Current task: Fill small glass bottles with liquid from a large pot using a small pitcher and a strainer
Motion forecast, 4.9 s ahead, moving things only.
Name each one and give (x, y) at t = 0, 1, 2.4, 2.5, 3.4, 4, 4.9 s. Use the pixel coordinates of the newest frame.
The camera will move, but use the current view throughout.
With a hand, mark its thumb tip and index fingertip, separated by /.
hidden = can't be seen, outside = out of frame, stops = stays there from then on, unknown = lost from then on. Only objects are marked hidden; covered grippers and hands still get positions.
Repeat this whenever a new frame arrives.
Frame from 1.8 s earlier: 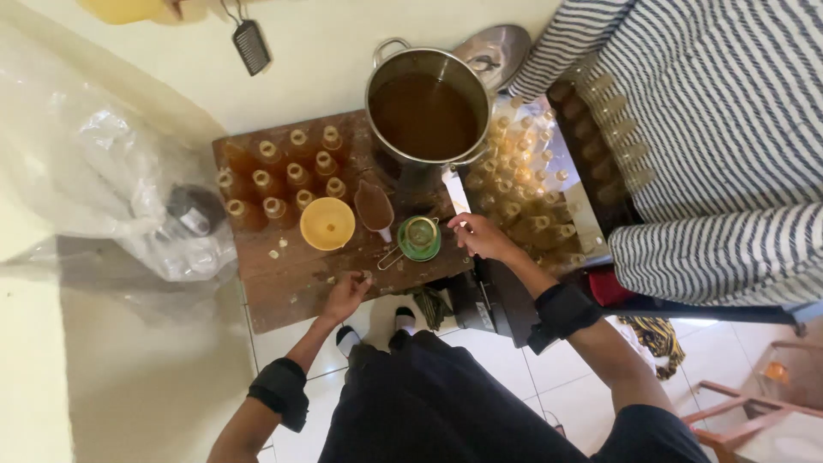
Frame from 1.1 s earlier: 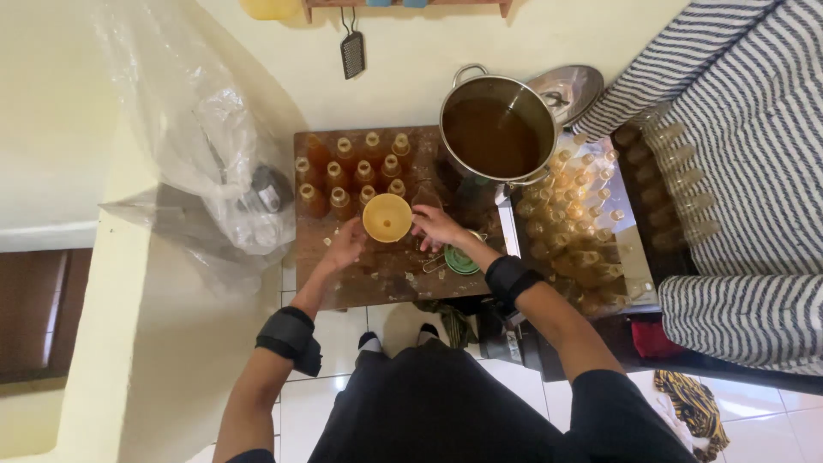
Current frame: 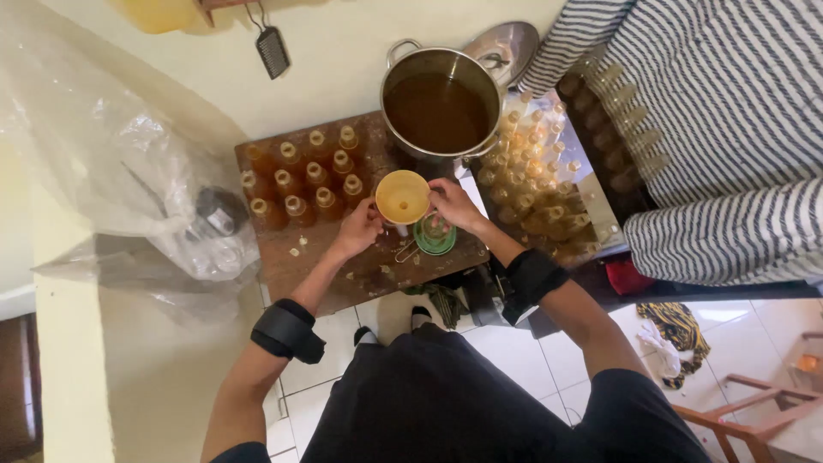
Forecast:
yellow plastic funnel: (403, 197) (444, 226) (436, 234) stops
left hand: (378, 219)/(381, 200) (429, 235)/(424, 226) (423, 245)/(425, 240) (424, 245)/(427, 239) (384, 255)/(387, 236) (338, 252)/(339, 238) (343, 250)/(344, 234)
right hand: (429, 193)/(427, 187) (468, 220)/(466, 217) (459, 232)/(462, 227) (459, 232)/(464, 227) (435, 211)/(434, 205) (359, 238)/(354, 223) (354, 236)/(348, 224)

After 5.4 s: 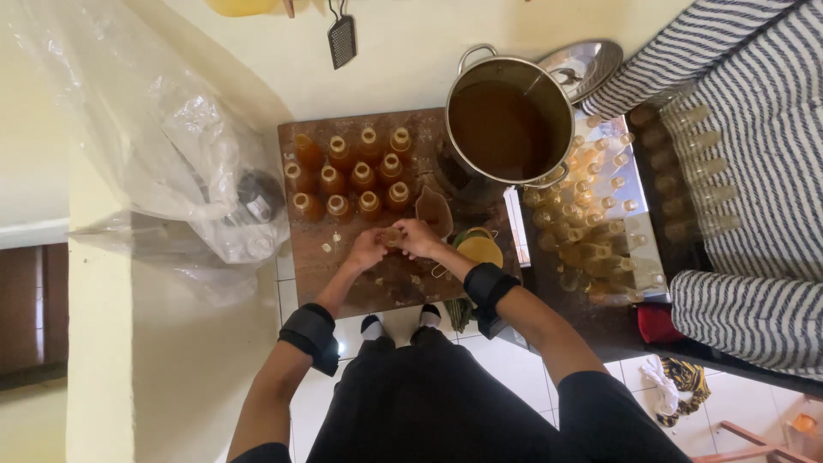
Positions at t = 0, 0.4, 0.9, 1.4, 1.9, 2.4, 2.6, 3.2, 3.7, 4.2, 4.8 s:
small glass bottle of amber liquid: (392, 239) (394, 244) (375, 241) (336, 235) (326, 227) (324, 221) (323, 220) (320, 226) (314, 215) stops
left hand: (382, 244)/(388, 232) (382, 248)/(388, 238) (364, 251)/(368, 237) (322, 239)/(328, 232) (309, 237)/(313, 220) (308, 227)/(312, 214) (307, 225)/(312, 211) (307, 233)/(303, 217) (359, 214)/(362, 202) (464, 212)/(465, 214) (544, 214)/(549, 207)
right hand: (389, 240)/(392, 230) (386, 248)/(393, 237) (365, 247)/(370, 232) (323, 241)/(325, 229) (327, 225)/(315, 216) (326, 221)/(314, 212) (323, 219)/(314, 207) (328, 229)/(324, 218) (408, 206)/(403, 201) (536, 215)/(531, 213) (600, 230)/(597, 221)

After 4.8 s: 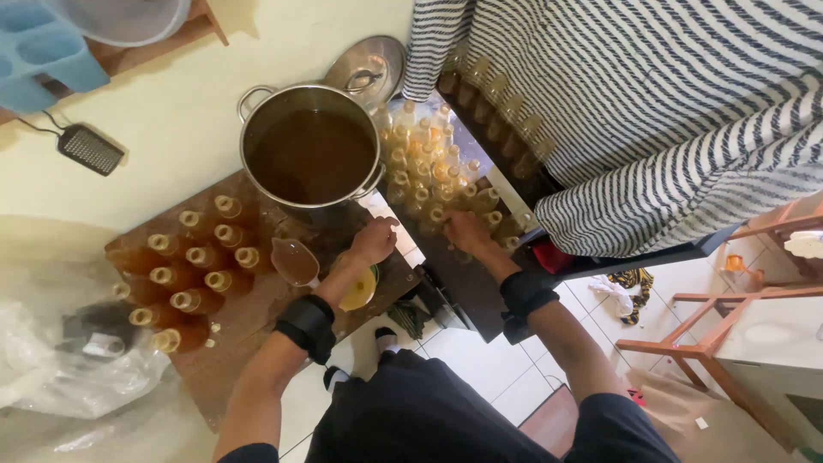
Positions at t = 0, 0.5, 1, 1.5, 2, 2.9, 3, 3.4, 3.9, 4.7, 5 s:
small empty glass bottle: (432, 219) (432, 219) (432, 219) (424, 219) (418, 221) (233, 345) (219, 356) (226, 364) (251, 349) (259, 345) (257, 344)
left hand: (393, 234)/(397, 224) (404, 227)/(407, 217) (410, 222)/(411, 213) (412, 223)/(409, 213) (414, 222)/(409, 212) (225, 348)/(214, 331) (211, 362)/(199, 344) (224, 366)/(214, 353) (249, 353)/(242, 336) (259, 354)/(250, 334) (255, 352)/(250, 335)
right hand: (446, 226)/(442, 217) (437, 218)/(443, 201) (431, 223)/(432, 209) (428, 222)/(429, 208) (417, 219)/(418, 203) (236, 338)/(220, 321) (223, 350)/(204, 333) (228, 363)/(213, 347) (251, 350)/(237, 337) (257, 346)/(246, 334) (259, 347)/(249, 333)

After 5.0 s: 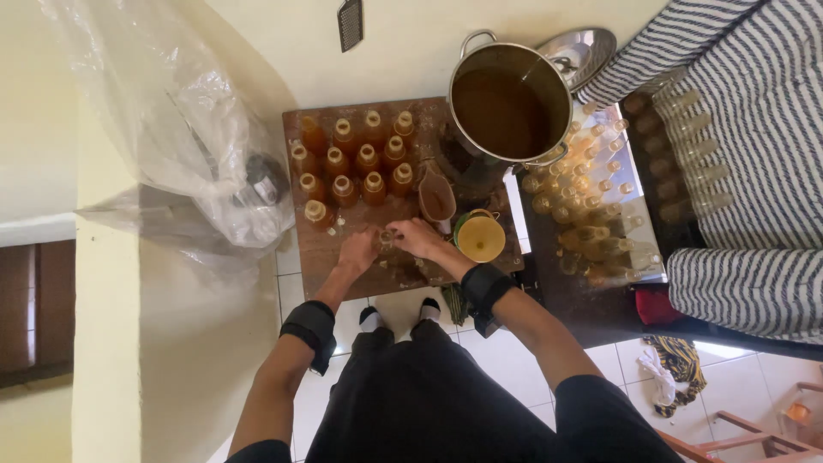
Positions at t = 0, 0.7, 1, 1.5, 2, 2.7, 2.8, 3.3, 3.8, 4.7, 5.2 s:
yellow plastic funnel: (481, 239) (481, 239) (481, 239) (481, 239) (481, 239) (481, 239) (481, 239) (476, 233) (472, 214) (382, 222) (382, 226)
left hand: (376, 246)/(378, 230) (378, 253)/(379, 234) (379, 253)/(378, 234) (381, 253)/(379, 226) (375, 249)/(375, 228) (393, 234)/(393, 214) (400, 232)/(400, 214) (414, 228)/(414, 211) (428, 220)/(430, 203) (353, 230)/(358, 212) (357, 234)/(359, 217)
right hand: (394, 241)/(387, 226) (394, 247)/(386, 233) (395, 245)/(385, 231) (394, 244)/(383, 221) (395, 243)/(386, 217) (481, 210)/(480, 200) (492, 216)/(492, 204) (498, 229)/(494, 228) (495, 207)/(491, 204) (402, 210)/(398, 207) (401, 217)/(396, 209)

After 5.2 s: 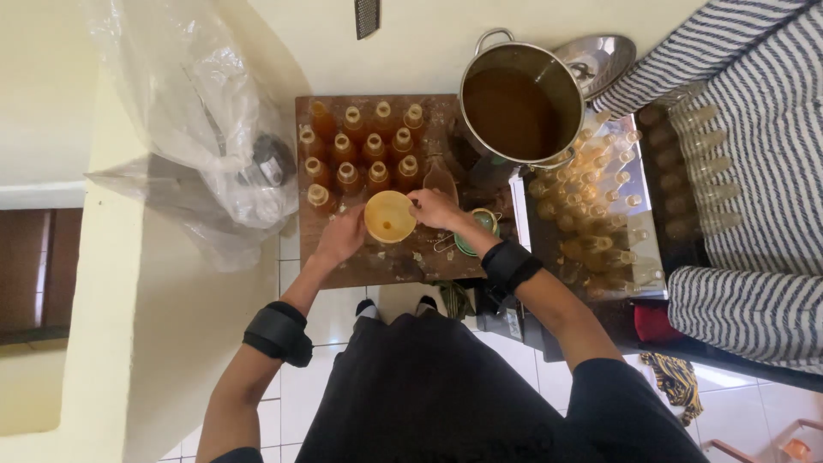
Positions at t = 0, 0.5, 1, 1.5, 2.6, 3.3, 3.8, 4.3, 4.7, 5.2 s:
small translucent plastic pitcher: (440, 183) (440, 183) (440, 183) (440, 183) (438, 191) (468, 170) (511, 139) (557, 118) (571, 101) (557, 103)
small wire-handled mesh strainer: (480, 224) (480, 224) (480, 224) (480, 224) (480, 224) (480, 224) (480, 224) (480, 224) (492, 213) (507, 208)
left hand: (364, 221)/(368, 204) (363, 227)/(361, 205) (354, 213)/(356, 199) (352, 229)/(354, 204) (341, 220)/(345, 196) (428, 213)/(436, 189) (453, 235)/(456, 214) (448, 244)/(439, 225) (453, 245)/(448, 234) (460, 242)/(457, 234)
right hand: (409, 208)/(405, 201) (404, 202)/(408, 202) (441, 203)/(446, 203) (443, 215)/(452, 234) (447, 201)/(446, 216) (484, 182)/(485, 201) (529, 159)/(528, 179) (571, 140)/(566, 159) (579, 125)/(571, 144) (568, 118)/(562, 142)

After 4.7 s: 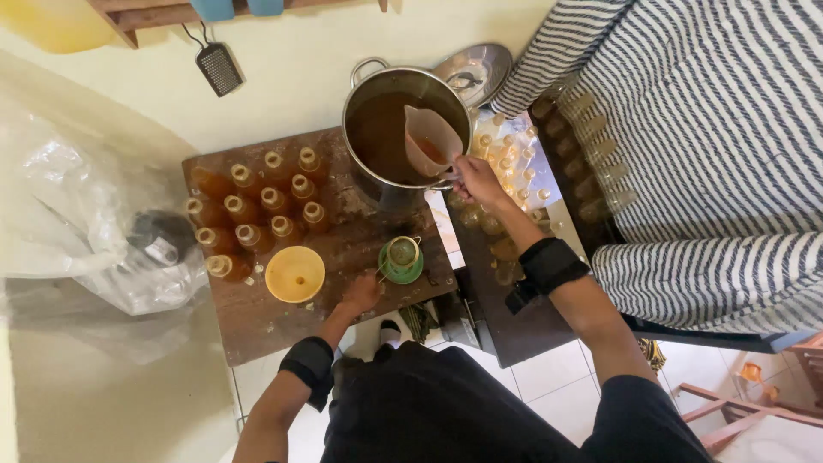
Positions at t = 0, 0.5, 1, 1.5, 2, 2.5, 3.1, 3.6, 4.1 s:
small translucent plastic pitcher: (431, 141) (424, 142) (414, 148) (409, 164) (401, 167) (394, 165) (405, 144) (410, 164) (413, 172)
small wire-handled mesh strainer: (403, 252) (406, 252) (381, 223) (360, 207) (352, 207) (337, 212) (318, 220) (298, 238) (280, 254)
left hand: (382, 287)/(375, 275) (382, 287)/(378, 279) (353, 271)/(349, 256) (337, 259)/(331, 245) (328, 259)/(322, 244) (316, 268)/(310, 251) (295, 280)/(289, 261) (273, 298)/(266, 277) (257, 314)/(250, 293)
right hand: (456, 154)/(455, 172) (448, 147)/(451, 169) (436, 148)/(436, 160) (421, 161)/(431, 170) (413, 169)/(423, 177) (412, 163)/(421, 175) (431, 146)/(431, 166) (432, 175)/(430, 189) (432, 189)/(428, 200)

